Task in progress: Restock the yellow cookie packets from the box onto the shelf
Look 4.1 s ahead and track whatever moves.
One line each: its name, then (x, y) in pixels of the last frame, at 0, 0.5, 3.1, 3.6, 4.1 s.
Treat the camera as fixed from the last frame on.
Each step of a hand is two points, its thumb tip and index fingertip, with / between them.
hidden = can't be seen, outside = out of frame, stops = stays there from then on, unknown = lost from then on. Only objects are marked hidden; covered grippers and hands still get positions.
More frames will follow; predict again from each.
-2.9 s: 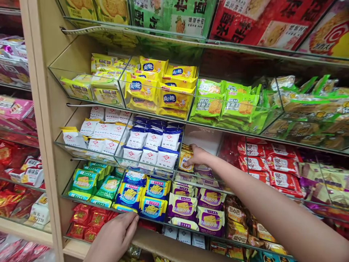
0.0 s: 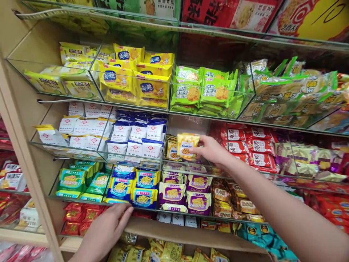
yellow cookie packet: (188, 147) (175, 153) stops
yellow cookie packet: hidden hidden (204, 256) outside (209, 216)
left hand: (130, 208)/(132, 207) (128, 213)/(129, 216) (195, 236)/(195, 239) (191, 244)/(188, 254) (163, 230)/(167, 217)
right hand: (188, 151)/(190, 144) (170, 159)/(180, 141) (212, 237)/(204, 240) unknown

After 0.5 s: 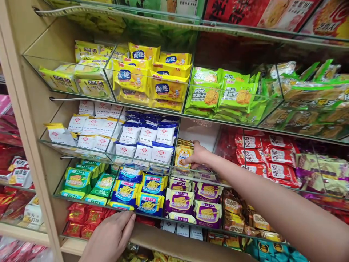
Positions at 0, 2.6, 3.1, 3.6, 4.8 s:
yellow cookie packet: hidden outside outside (232, 237) (183, 154)
left hand: (133, 219)/(134, 223) (211, 256)/(209, 259) outside (176, 247)/(179, 231) (138, 212)/(138, 213)
right hand: (180, 163)/(190, 145) (230, 258)/(219, 259) unknown

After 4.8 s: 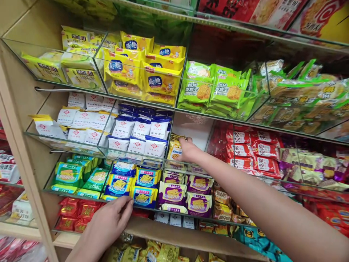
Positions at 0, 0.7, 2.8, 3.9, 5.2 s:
left hand: (131, 207)/(131, 208) (131, 206)/(131, 207) outside/(156, 253) (157, 261)/(168, 259) (125, 225)/(124, 226)
right hand: (175, 165)/(179, 143) (178, 165)/(185, 133) outside unknown

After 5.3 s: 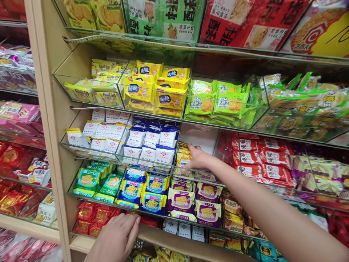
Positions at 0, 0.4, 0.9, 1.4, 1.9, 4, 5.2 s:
left hand: (138, 224)/(137, 225) (139, 221)/(138, 223) (139, 222)/(138, 223) (139, 223)/(138, 223) (138, 224)/(138, 224) outside outside
right hand: (183, 169)/(187, 145) (196, 178)/(195, 162) (194, 171)/(190, 170) (191, 161)/(194, 163) (188, 166)/(195, 147) outside unknown

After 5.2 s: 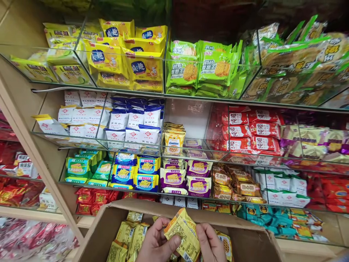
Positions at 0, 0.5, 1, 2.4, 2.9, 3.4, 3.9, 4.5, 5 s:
yellow cookie packet: (184, 235) (183, 236) (189, 230) (194, 129) (174, 145) stops
left hand: (182, 237)/(176, 230) (180, 239)/(174, 232) (176, 222)/(179, 223) (133, 194)/(135, 186) (129, 197)/(132, 197) (129, 198)/(131, 197) (129, 197)/(130, 199) (130, 198)/(131, 197) (139, 215)/(143, 200)

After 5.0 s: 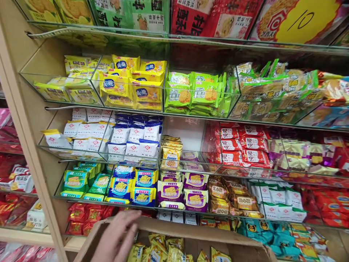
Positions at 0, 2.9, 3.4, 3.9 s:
left hand: (137, 229)/(142, 214) (128, 208)/(131, 205) (130, 207)/(131, 207) (130, 205)/(130, 206)

